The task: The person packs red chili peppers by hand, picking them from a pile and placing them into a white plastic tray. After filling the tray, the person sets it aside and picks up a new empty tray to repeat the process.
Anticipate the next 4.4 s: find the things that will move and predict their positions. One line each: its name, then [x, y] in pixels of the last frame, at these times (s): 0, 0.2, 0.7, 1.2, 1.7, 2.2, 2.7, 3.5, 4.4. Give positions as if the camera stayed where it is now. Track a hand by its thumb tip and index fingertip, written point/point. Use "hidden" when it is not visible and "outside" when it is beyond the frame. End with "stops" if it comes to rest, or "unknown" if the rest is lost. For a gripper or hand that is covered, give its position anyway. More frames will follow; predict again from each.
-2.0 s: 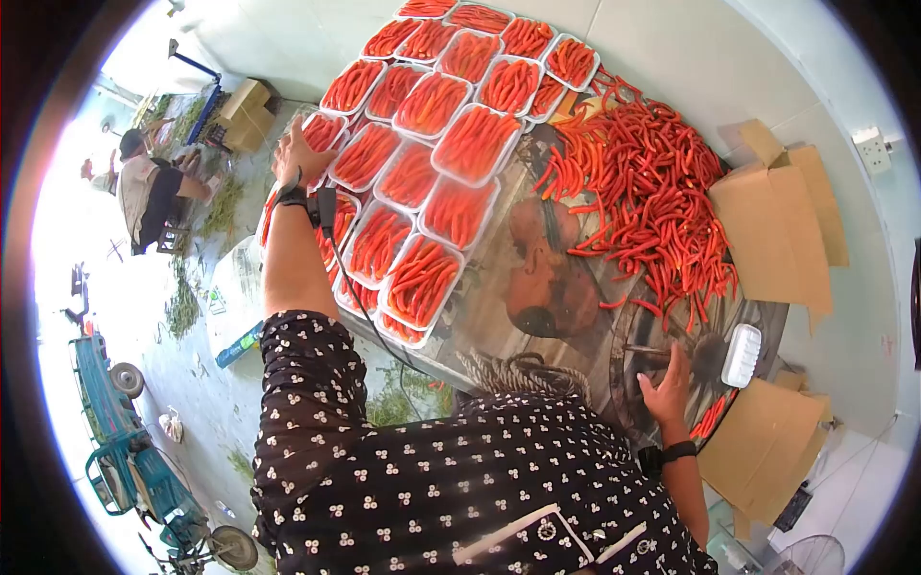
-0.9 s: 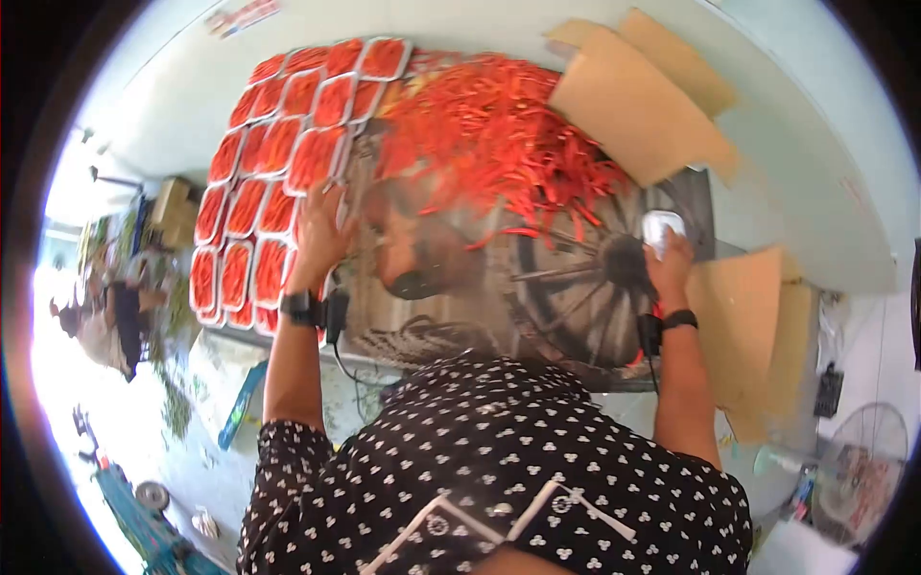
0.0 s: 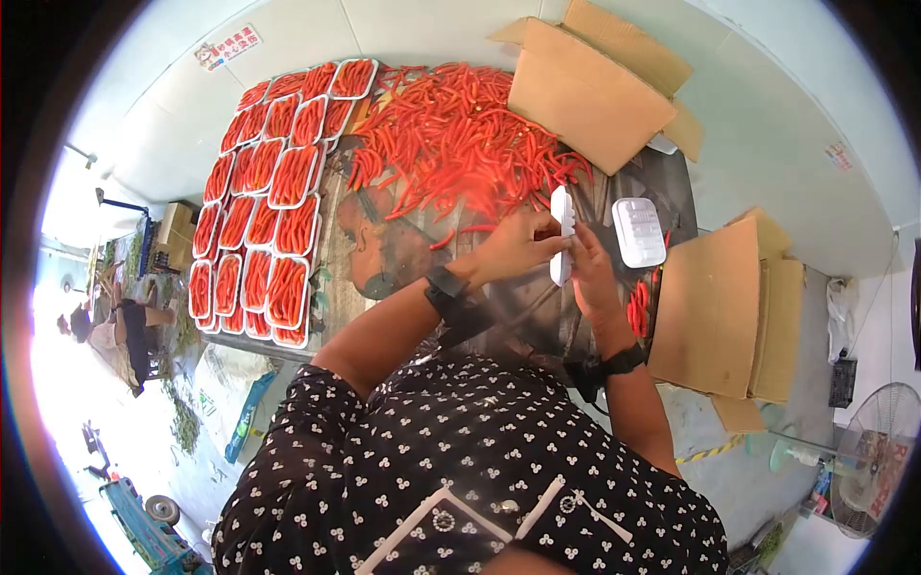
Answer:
white plastic tray: [564, 234] [547, 239] [573, 243] [613, 254] [594, 272] stops
white plastic tray: [561, 234] [545, 239] [544, 230] [575, 278] [487, 253] [496, 247] [501, 250] [499, 265] [562, 252]
white plastic tray: [558, 234] [539, 239] [537, 231] [572, 280] [483, 254] [486, 250] [491, 254] [485, 271] [471, 264]
left hand: [565, 243]/[561, 237] [551, 246]/[551, 247] [529, 234]/[532, 241] [579, 247]/[583, 227] [452, 239]/[440, 243] [457, 234]/[461, 220] [487, 248]/[475, 207] [493, 259]/[486, 221] [460, 257]/[466, 213]
right hand: [573, 237]/[568, 219] [557, 243]/[550, 222] [592, 247]/[574, 231] [650, 266]/[622, 244] [535, 246]/[518, 250] [517, 261]/[513, 269] [494, 279]/[495, 286] [501, 261]/[495, 255] [571, 243]/[574, 236]

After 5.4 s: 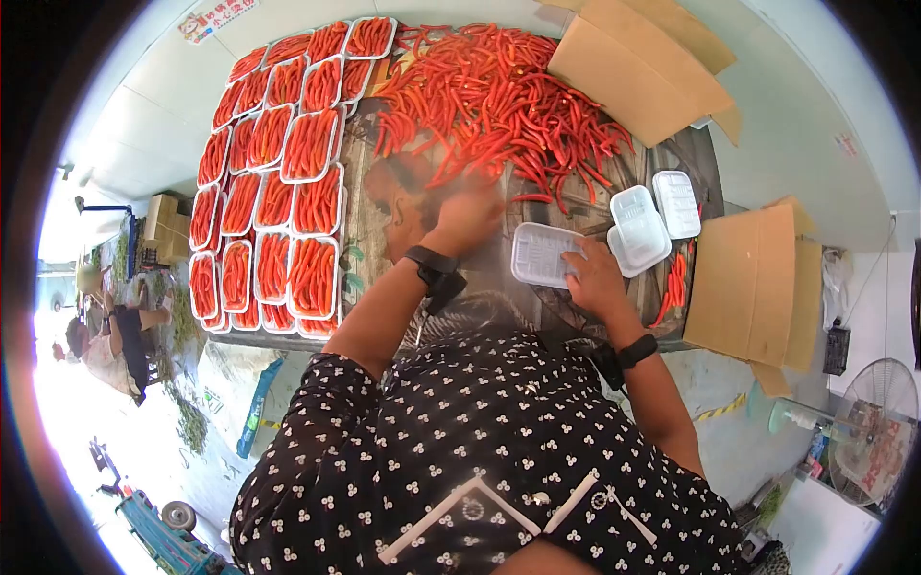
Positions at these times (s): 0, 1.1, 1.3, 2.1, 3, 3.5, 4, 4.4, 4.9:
white plastic tray: [548, 256] [538, 251] [538, 244] [538, 244] [524, 228] [525, 233] [524, 245] [527, 245] [532, 245]
red chili pepper: [531, 198] [531, 198] [534, 197] [555, 220] [540, 221] [548, 217] [543, 227] [544, 229] [552, 232]
left hand: [496, 214]/[499, 204] [514, 224]/[517, 220] [514, 220]/[512, 219] [511, 226]/[517, 221] [510, 212]/[512, 206] [513, 209]/[514, 200] [508, 221]/[507, 217] stops
right hand: [570, 279]/[567, 256] [567, 247]/[561, 237] [564, 209]/[559, 202] [567, 228]/[569, 221] [552, 223]/[558, 221] [562, 225]/[563, 210] [553, 231]/[558, 222] [549, 234]/[556, 225] [559, 198]/[566, 187]

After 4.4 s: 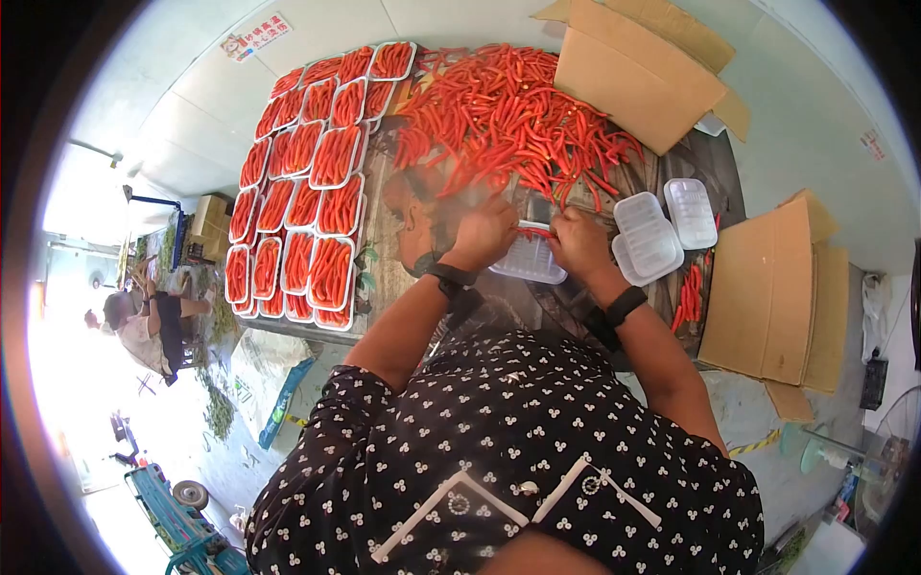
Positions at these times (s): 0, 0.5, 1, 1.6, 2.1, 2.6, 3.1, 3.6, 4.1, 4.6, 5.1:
red chili pepper: hidden hidden hidden [601, 185] [592, 184] [552, 220] [537, 230] stops
left hand: [514, 229]/[511, 226] [512, 229]/[510, 218] [524, 228]/[526, 214] [511, 236]/[508, 233] [513, 235]/[515, 235] [518, 245]/[515, 241] [517, 247]/[514, 243] [517, 242]/[512, 237] [516, 244]/[510, 238] [512, 239]/[507, 231] [494, 213]/[498, 194]
right hand: [551, 240]/[558, 232] [563, 206]/[570, 195] [559, 227]/[559, 221] [572, 206]/[572, 199] [596, 190]/[603, 186] [569, 225]/[572, 219] [559, 244]/[557, 239] [552, 243]/[558, 236] [557, 247]/[561, 240] [564, 231]/[569, 224] [609, 196]/[613, 182]

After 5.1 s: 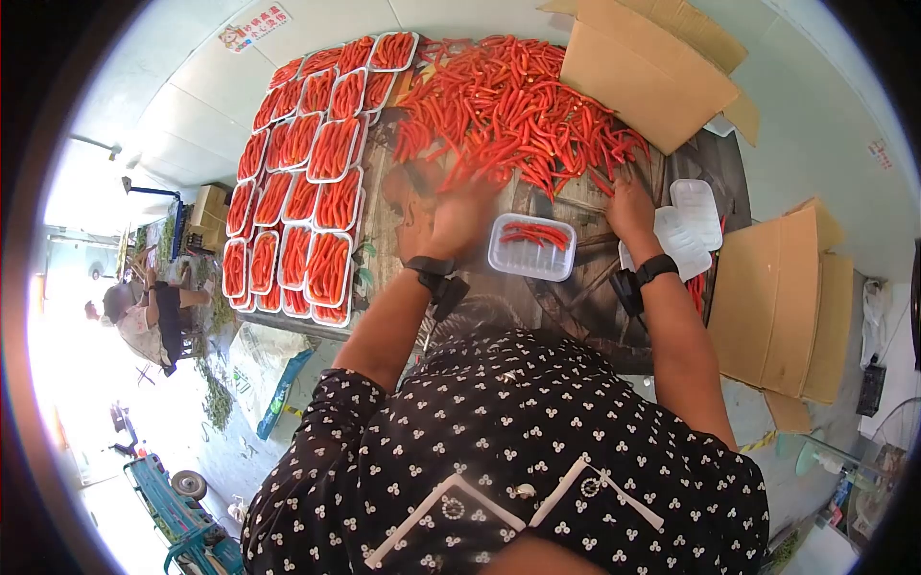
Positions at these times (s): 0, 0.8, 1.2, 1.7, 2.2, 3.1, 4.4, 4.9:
red chili pepper: [603, 184] [547, 245] [546, 248] [546, 251] [549, 248] [540, 248] hidden hidden
left hand: [496, 210]/[499, 190] [522, 241]/[518, 238] [524, 242]/[521, 241] [526, 248]/[523, 242] [530, 243]/[525, 236] [472, 226]/[475, 212] [514, 251]/[508, 245] [511, 246]/[509, 240]
right hand: [613, 195]/[618, 181] [567, 254]/[568, 247] [568, 256]/[568, 246] [562, 260]/[567, 252] [566, 257]/[570, 249] [576, 253]/[580, 244] [533, 257]/[536, 251] [536, 256]/[538, 243]

